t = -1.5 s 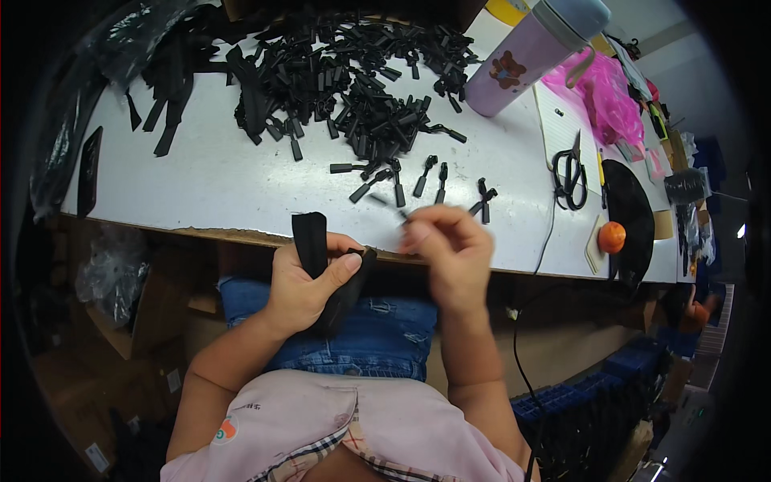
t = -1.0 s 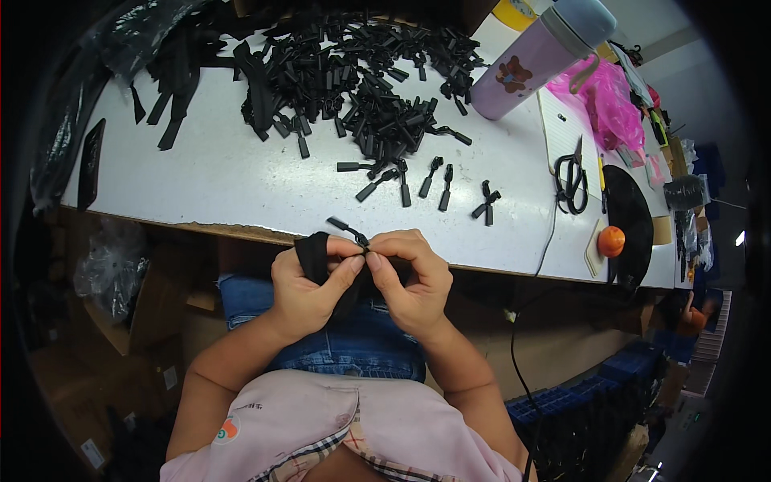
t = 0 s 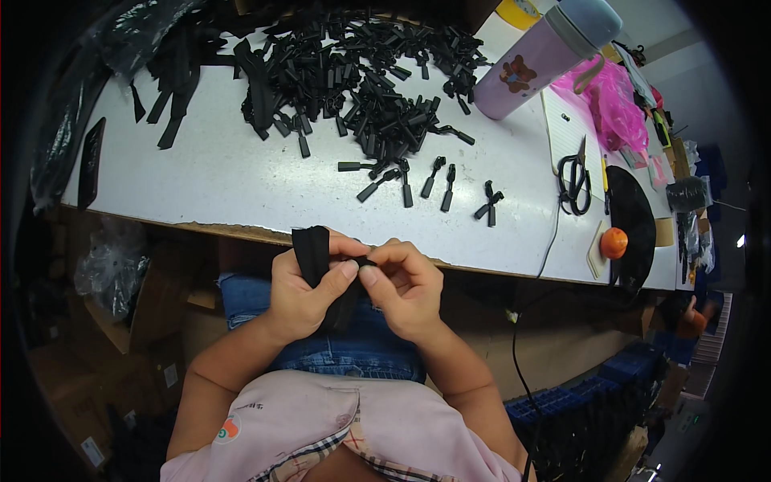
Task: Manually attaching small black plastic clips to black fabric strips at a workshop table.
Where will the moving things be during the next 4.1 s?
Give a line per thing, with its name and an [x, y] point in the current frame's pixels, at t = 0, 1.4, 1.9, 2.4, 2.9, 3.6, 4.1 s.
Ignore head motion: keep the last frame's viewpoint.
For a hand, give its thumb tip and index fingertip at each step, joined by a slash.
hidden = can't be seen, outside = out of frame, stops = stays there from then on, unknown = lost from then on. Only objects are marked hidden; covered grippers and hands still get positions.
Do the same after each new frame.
black fabric strip: [341, 295] [368, 267] [374, 273] [355, 270] [357, 273] stops
small black plastic clip: [490, 204] [490, 204] [490, 204] [469, 201] [469, 211] [365, 243] [365, 242]
left hand: [355, 269]/[360, 254] [364, 280]/[367, 259] [364, 279]/[362, 270] [357, 260]/[358, 248] [361, 262]/[363, 248] [359, 267]/[361, 256] [353, 262]/[356, 238]
right hand: [367, 270]/[365, 268] [378, 270]/[374, 266] [413, 242]/[415, 234] [469, 201]/[477, 199] [474, 206]/[476, 199] [380, 265]/[373, 254] [368, 270]/[374, 251]

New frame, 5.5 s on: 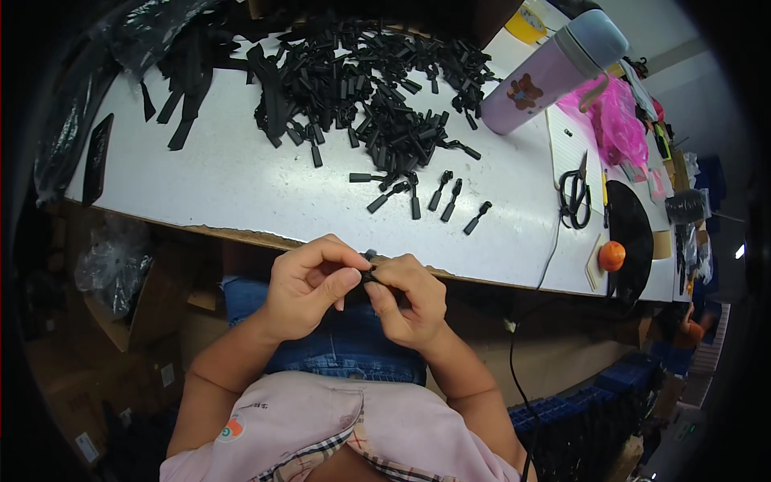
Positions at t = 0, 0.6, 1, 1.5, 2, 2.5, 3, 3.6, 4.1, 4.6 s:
black fabric strip: [367, 282] [349, 272] hidden hidden hidden hidden hidden hidden hidden hidden
bundle of black fabric strips: [189, 70] [189, 70] [189, 70] [193, 56] [245, 46] [282, 54] [259, 57] [237, 43] [239, 59] [191, 32]
left hand: [356, 277]/[363, 264] [320, 229]/[315, 215] [192, 96]/[164, 89] [235, 113]/[222, 89] [210, 59]/[241, 69] [268, 20]/[276, 19] [215, 41]/[224, 34] [192, 31]/[257, 7] [209, 40]/[223, 32] [222, 21]/[244, 5]
right hand: [370, 283]/[375, 275] [345, 304]/[358, 293] [260, 161]/[264, 122] [196, 78]/[223, 41] [247, 52]/[250, 51] [298, 95]/[299, 63] [379, 58]/[371, 39] [275, 51]/[276, 12] [308, 63]/[309, 27] [206, 3]/outside

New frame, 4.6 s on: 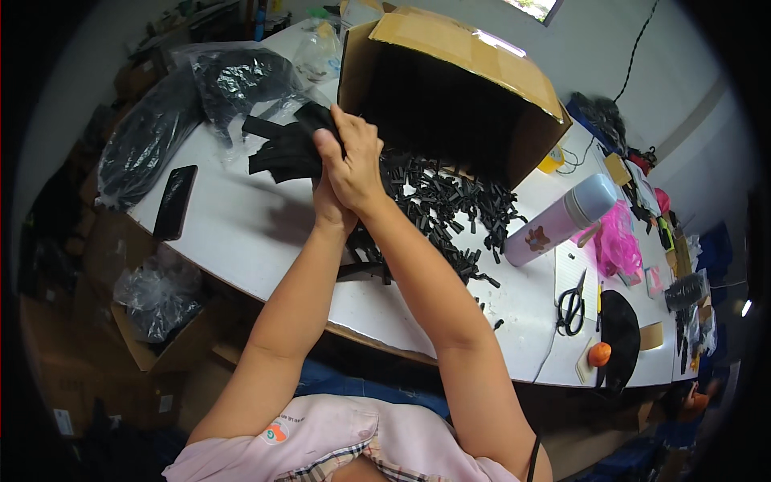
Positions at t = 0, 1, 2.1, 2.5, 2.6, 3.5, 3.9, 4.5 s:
bundle of black fabric strips: [307, 147] [442, 144] [455, 167] [403, 144] [413, 158] [428, 147] [430, 147] [452, 216]
left hand: [332, 146]/[346, 131] [428, 203]/[427, 190] [422, 220]/[424, 207] [416, 138]/[414, 143] [423, 133]/[425, 140] [460, 156]/[447, 144] [447, 183]/[441, 167] [434, 260]/[442, 248]
right hand: [329, 132]/[346, 105] [477, 120]/[457, 109] [534, 126]/[514, 124] [548, 129]/[524, 134] [478, 129]/[464, 141] [488, 108]/[463, 110] [501, 132]/[501, 99] [493, 161]/[464, 145]

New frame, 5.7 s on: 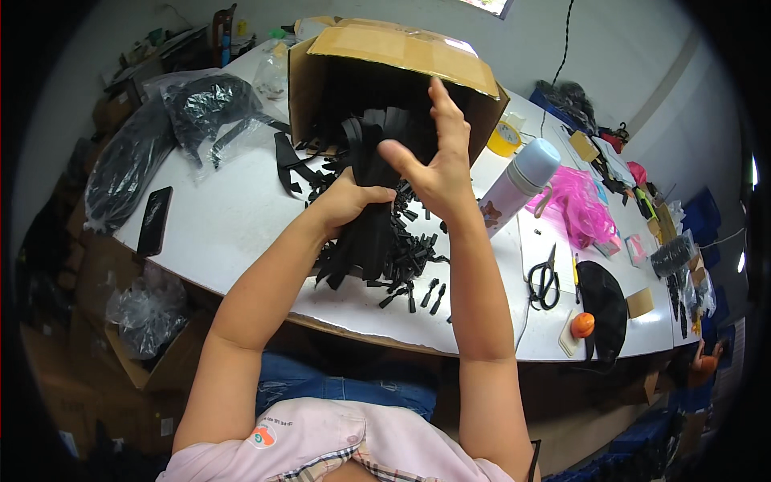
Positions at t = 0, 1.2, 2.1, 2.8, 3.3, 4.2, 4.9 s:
bundle of black fabric strips: [371, 193] [362, 151] [379, 335] [336, 341] [313, 308] [351, 338] [347, 343]
black fabric strip: [331, 263] [331, 263] [331, 263] [331, 263] [315, 306] hidden hidden
handful of black plastic clips: [410, 254] [410, 254] [410, 254] [410, 254] [410, 254] [416, 279] [428, 279]
left hand: [397, 196]/[395, 186] [397, 175]/[391, 179] [393, 369]/[408, 349] [356, 365]/[370, 355] [340, 307]/[346, 295] [373, 357]/[378, 355] [373, 362]/[375, 352]
right hand: [396, 134]/[409, 108] [376, 169]/[389, 164] [388, 296]/[378, 264] [379, 287]/[382, 268] [358, 358]/[364, 360] [403, 280]/[400, 269] [383, 358]/[383, 358]

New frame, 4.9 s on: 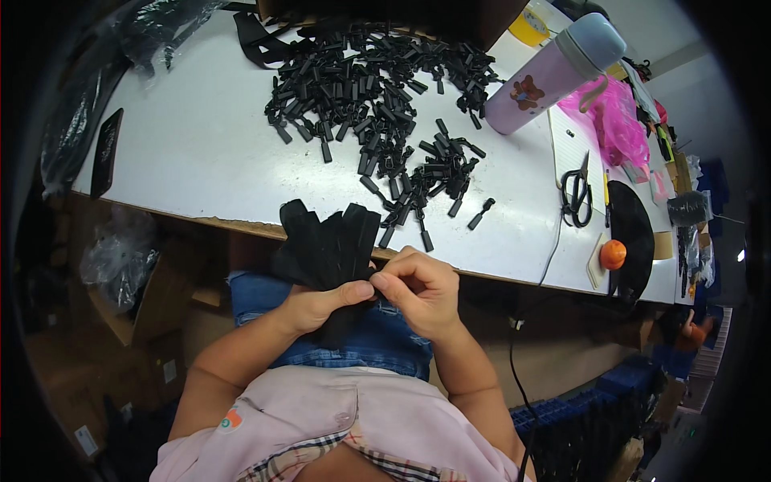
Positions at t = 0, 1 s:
bundle of black fabric strips: [330, 259] [311, 253]
left hand: [366, 284]/[369, 268] [353, 267]/[359, 256]
right hand: [380, 279]/[381, 279] [401, 229]/[402, 218]

